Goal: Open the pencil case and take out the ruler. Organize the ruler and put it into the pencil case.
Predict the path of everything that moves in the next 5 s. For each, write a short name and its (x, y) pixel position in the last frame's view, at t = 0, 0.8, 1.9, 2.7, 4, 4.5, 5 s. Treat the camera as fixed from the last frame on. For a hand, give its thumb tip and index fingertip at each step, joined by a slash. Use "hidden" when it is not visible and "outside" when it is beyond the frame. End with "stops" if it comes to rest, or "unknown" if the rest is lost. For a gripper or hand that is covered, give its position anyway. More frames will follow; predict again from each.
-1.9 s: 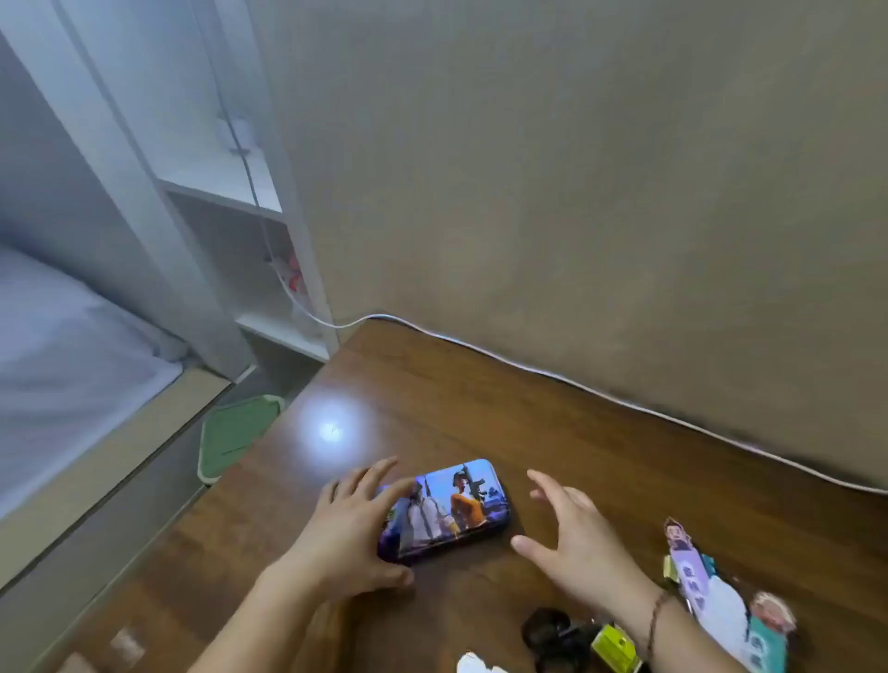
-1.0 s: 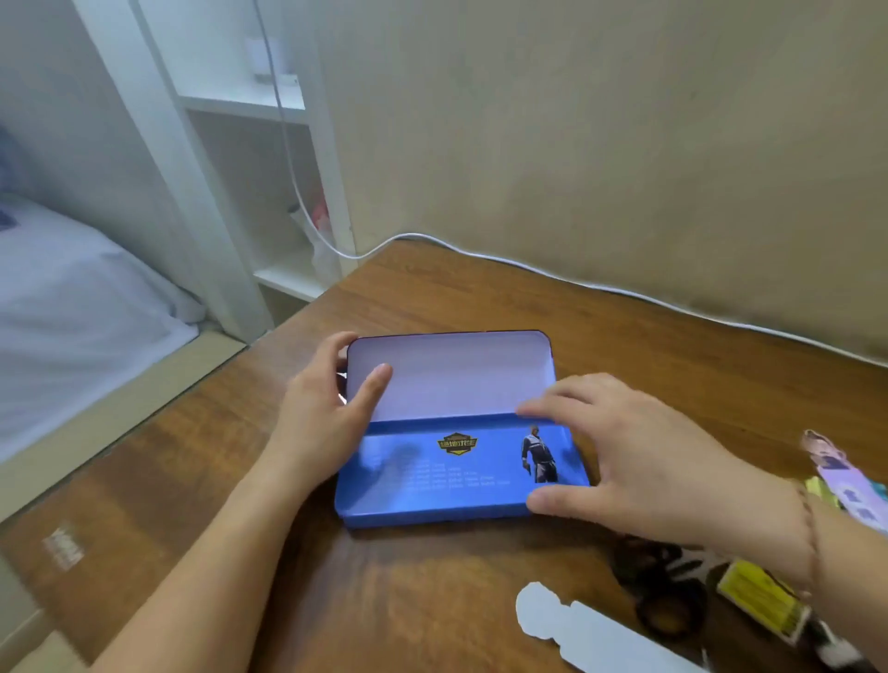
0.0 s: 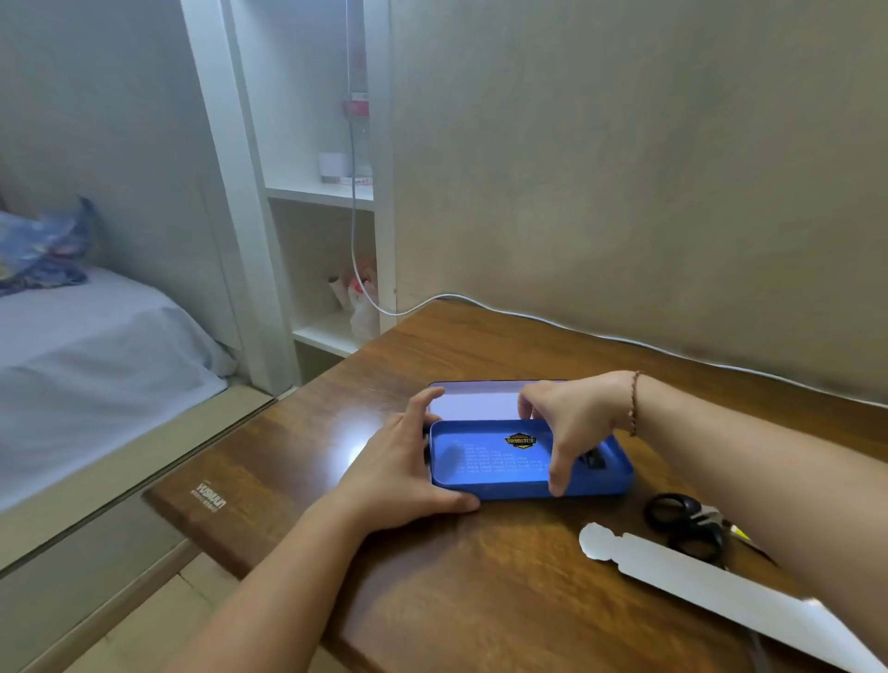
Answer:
blue tin pencil case: (506, 423) (499, 443) stops
blue inner tray: (527, 459) (481, 561) (511, 540) stops
dark purple cartoon ruler: (721, 594) hidden (741, 581) (833, 497) (819, 650) (803, 634) (797, 609)
teal cartoon ruler: outside outside outside outside (749, 512) (719, 496) (698, 515)
lilac cartoon ruler: (820, 470) (820, 470) (820, 470) (820, 470) outside outside (752, 462)
left hand: (478, 505)/(449, 385) (398, 463)/(417, 385) (692, 438)/(684, 420) (865, 501)/outside (875, 532)/outside (832, 497)/(870, 520) (804, 470)/(863, 491)
right hand: (543, 488)/(516, 420) (525, 619)/(497, 463) (795, 618)/(801, 599) outside/(875, 521) outside outside (831, 536)/(869, 566)

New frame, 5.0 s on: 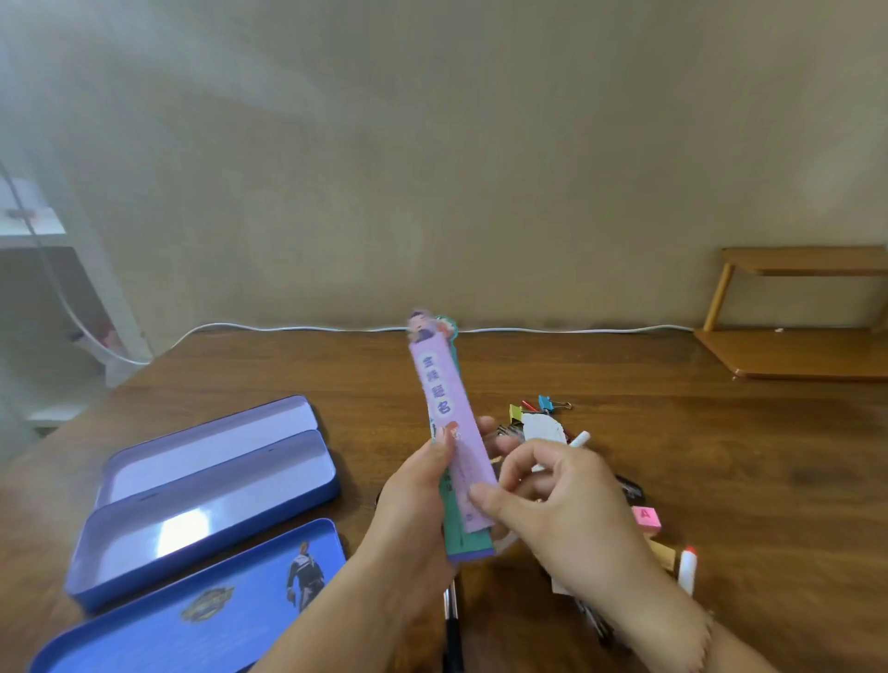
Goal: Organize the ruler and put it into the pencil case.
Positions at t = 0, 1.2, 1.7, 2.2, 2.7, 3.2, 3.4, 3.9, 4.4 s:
teal cartoon ruler: (452, 479) (418, 375) (488, 392) (496, 388) hidden hidden hidden hidden hidden
lilac cartoon ruler: (450, 423) (446, 398) (504, 385) hidden hidden hidden hidden hidden hidden
orange cartoon ruler: (551, 479) (546, 493) (520, 428) (514, 447) (439, 399) (430, 399) (437, 400) (511, 383) hidden
dark red cartoon ruler: hidden hidden (546, 554) (546, 554) (524, 507) (514, 486) (547, 426) (519, 443) (433, 394)
red cartoon ruler with yellow lettering: hidden hidden hidden hidden hidden hidden (578, 546) (578, 546) (546, 509)
left hand: (458, 425)/(504, 426) (438, 416)/(493, 418) (481, 433)/(527, 455) (501, 443)/(560, 490) (435, 412)/(491, 420) (429, 409)/(482, 420) (431, 411)/(486, 424) (496, 442)/(547, 471) (426, 412)/(471, 430)
right hand: (468, 482)/(500, 496) (528, 469)/(523, 439) (530, 421)/(547, 393) (517, 443)/(560, 343) (462, 554)/(497, 485) (536, 516)/(494, 466) (580, 447)/(564, 396) (513, 445)/(537, 376) (509, 497)/(535, 480)

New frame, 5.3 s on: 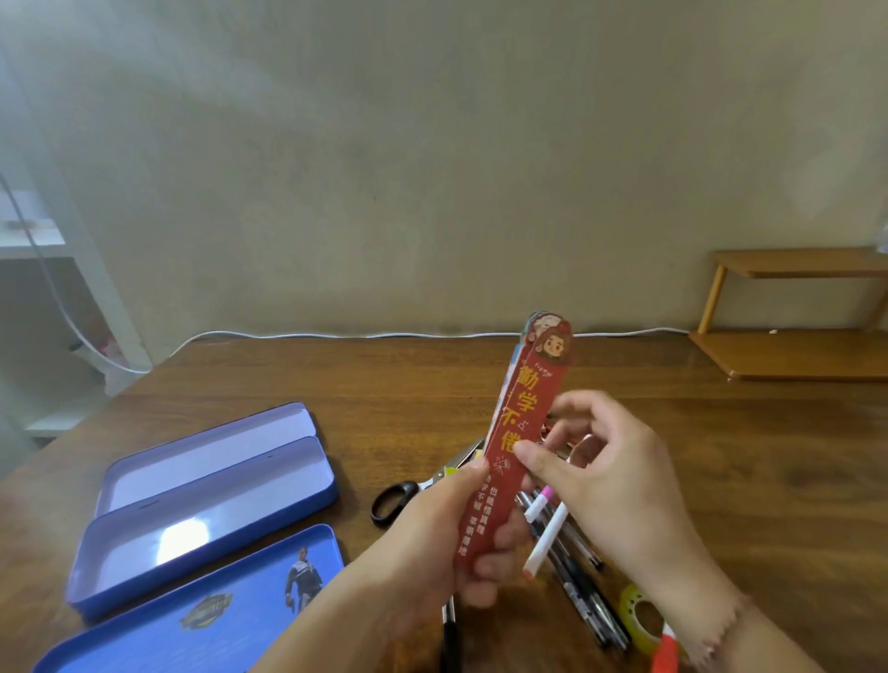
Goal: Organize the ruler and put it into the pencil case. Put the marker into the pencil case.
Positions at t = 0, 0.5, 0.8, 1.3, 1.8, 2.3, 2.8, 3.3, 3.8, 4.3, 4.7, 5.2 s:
red cartoon ruler with yellow lettering: (511, 444) (531, 476) (530, 426) (214, 406) (172, 523) (223, 502) (238, 511) (221, 518) stops
white marker with orange band: (549, 534) (549, 534) (549, 534) (549, 534) (549, 534) (549, 534) (549, 534) (549, 534) (549, 534) (549, 534) (557, 538) (624, 571)
white marker with pink band: (542, 500) (542, 500) (542, 500) (542, 500) (542, 500) (542, 500) (542, 500) (542, 500) (542, 500) (542, 500) (556, 499) (611, 528)
left hand: (491, 455)/(535, 496) (505, 476)/(550, 539) (496, 460)/(529, 493) (128, 460)/(145, 407) (125, 549)/(141, 497) (137, 552)/(149, 529) (144, 558)/(153, 534) (314, 506)/(325, 492) (531, 524)/(516, 522) (496, 512)/(485, 471) (508, 502)/(480, 475) (483, 520)/(464, 505)
right hand: (516, 441)/(541, 398) (583, 390)/(590, 354) (504, 431)/(533, 437) (271, 436)/(235, 416) (216, 504)/(186, 508) (277, 490)/(280, 464) (304, 488)/(304, 471) (519, 477)/(511, 477) (606, 465)/(587, 450) (578, 488)/(536, 452) (552, 486)/(533, 470) (577, 489)/(586, 493)

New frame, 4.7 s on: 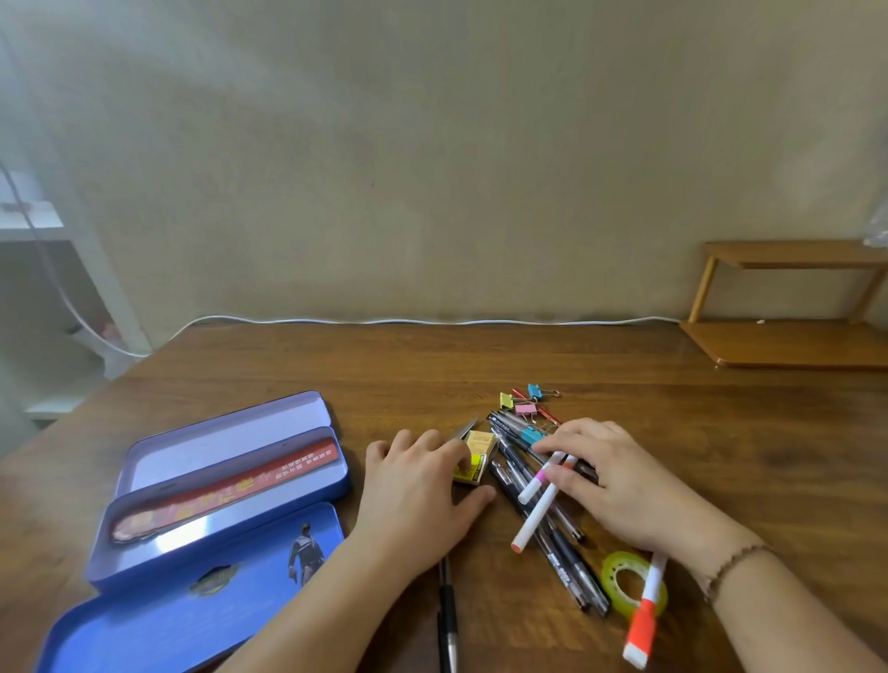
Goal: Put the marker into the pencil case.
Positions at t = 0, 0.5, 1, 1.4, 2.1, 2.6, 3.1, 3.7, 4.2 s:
white marker with red cap: (647, 605) (647, 605) (652, 597) (615, 563) (279, 451) (184, 474) (195, 483) (187, 488) (187, 488)
white marker with orange band: (542, 505) (606, 538) (599, 544) stops
white marker with pink band: (544, 473) (593, 498) (591, 486) stops
black-handled scissors: (465, 432) (465, 432) (465, 432) (465, 432) (465, 432) (465, 432) (465, 432) (465, 432) (400, 467)
left hand: (499, 478)/(473, 454) (476, 494)/(457, 481) (453, 475)/(454, 474) (452, 466)/(455, 467) (112, 512)/(125, 496) (121, 516)/(127, 493) (130, 509)/(131, 504) (294, 521)/(291, 514) (396, 492)/(396, 483)
right hand: (542, 464)/(524, 449) (565, 467)/(574, 470) (654, 529)/(631, 512) (641, 546)/(628, 534) (333, 438)/(326, 434) (222, 455)/(224, 443) (212, 468)/(225, 459) (466, 455)/(453, 454) (486, 454)/(477, 445)

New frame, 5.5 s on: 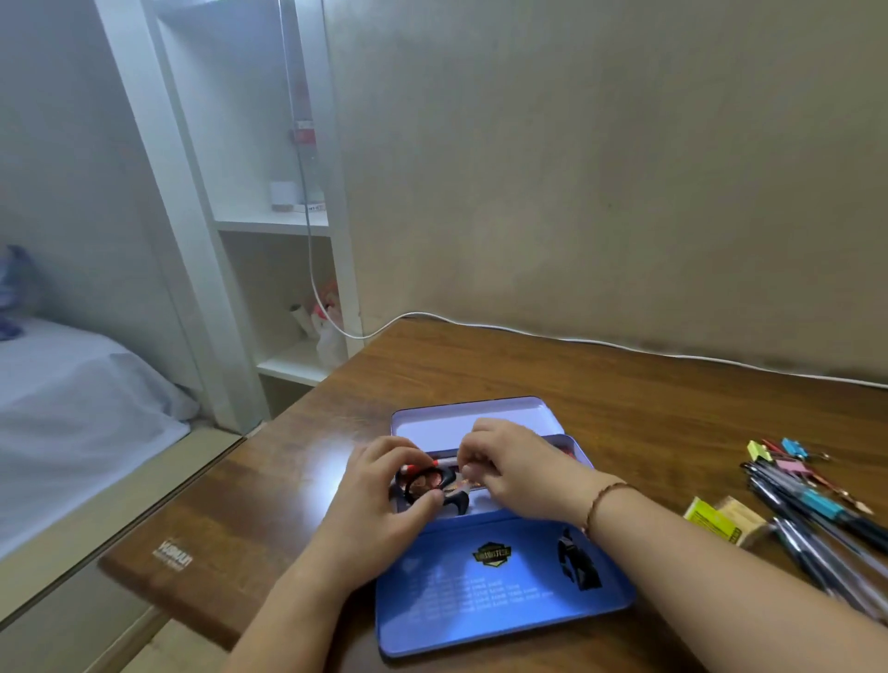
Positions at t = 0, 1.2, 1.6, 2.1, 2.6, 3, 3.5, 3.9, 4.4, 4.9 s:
white marker with orange band: outside outside outside outside (536, 451) (476, 464) (523, 462) stops
white marker with pink band: outside outside outside outside outside outside outside outside outside (617, 447)
black-handled scissors: (451, 490) (483, 498) (492, 495) stops
left hand: (440, 494)/(438, 471) (478, 488)/(462, 480) (880, 563)/(828, 530) outside/(882, 546) (436, 435)/(452, 431) (429, 451)/(444, 455) (500, 442)/(513, 439) outside outside (539, 477)/(548, 432)
right hand: (470, 464)/(466, 474) outside outside outside (578, 451)/(569, 449) (508, 451)/(502, 450) (584, 421)/(575, 418) outside outside (656, 467)/(661, 456)

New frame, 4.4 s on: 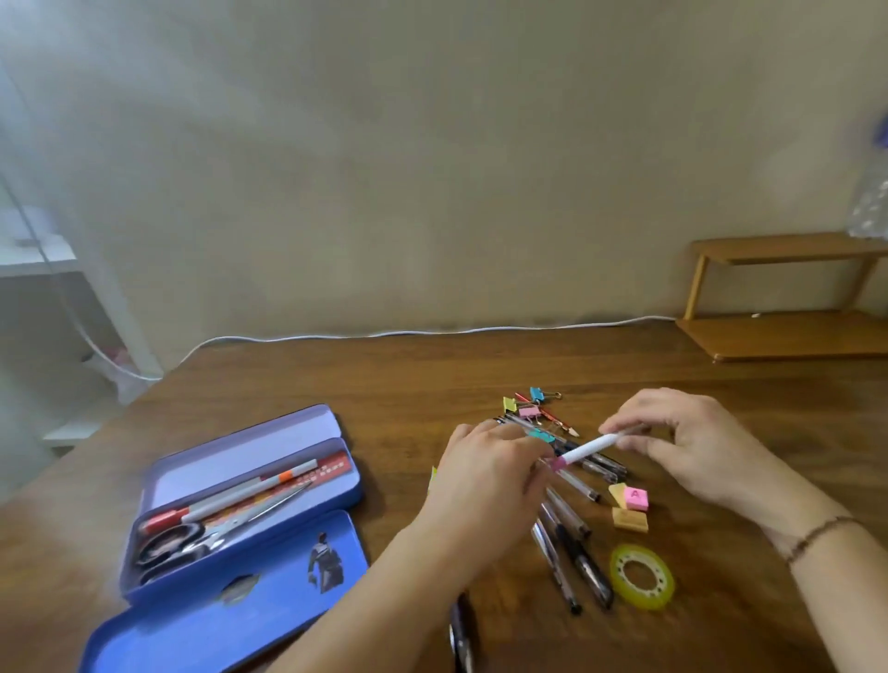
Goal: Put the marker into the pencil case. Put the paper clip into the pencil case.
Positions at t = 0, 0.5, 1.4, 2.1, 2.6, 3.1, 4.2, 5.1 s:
white marker with pink band: (583, 452) (302, 450) (238, 493) (229, 485) stops
pink binder clip: (529, 411) (529, 411) (529, 411) (529, 411) (531, 412) hidden (319, 449) (325, 453)
left hand: (561, 457)/(566, 442) (255, 497)/(262, 449) (204, 525)/(228, 503) (474, 494)/(482, 451) (379, 444)/(384, 411) (292, 505)/(285, 447) (279, 473)/(287, 465) (446, 477)/(450, 440)
right hand: (617, 446)/(596, 437) (360, 455)/(361, 444) (332, 416)/(317, 419) (549, 397)/(543, 384) (529, 412)/(523, 396) (510, 420)/(507, 410) (317, 443)/(316, 441) (512, 442)/(500, 417)

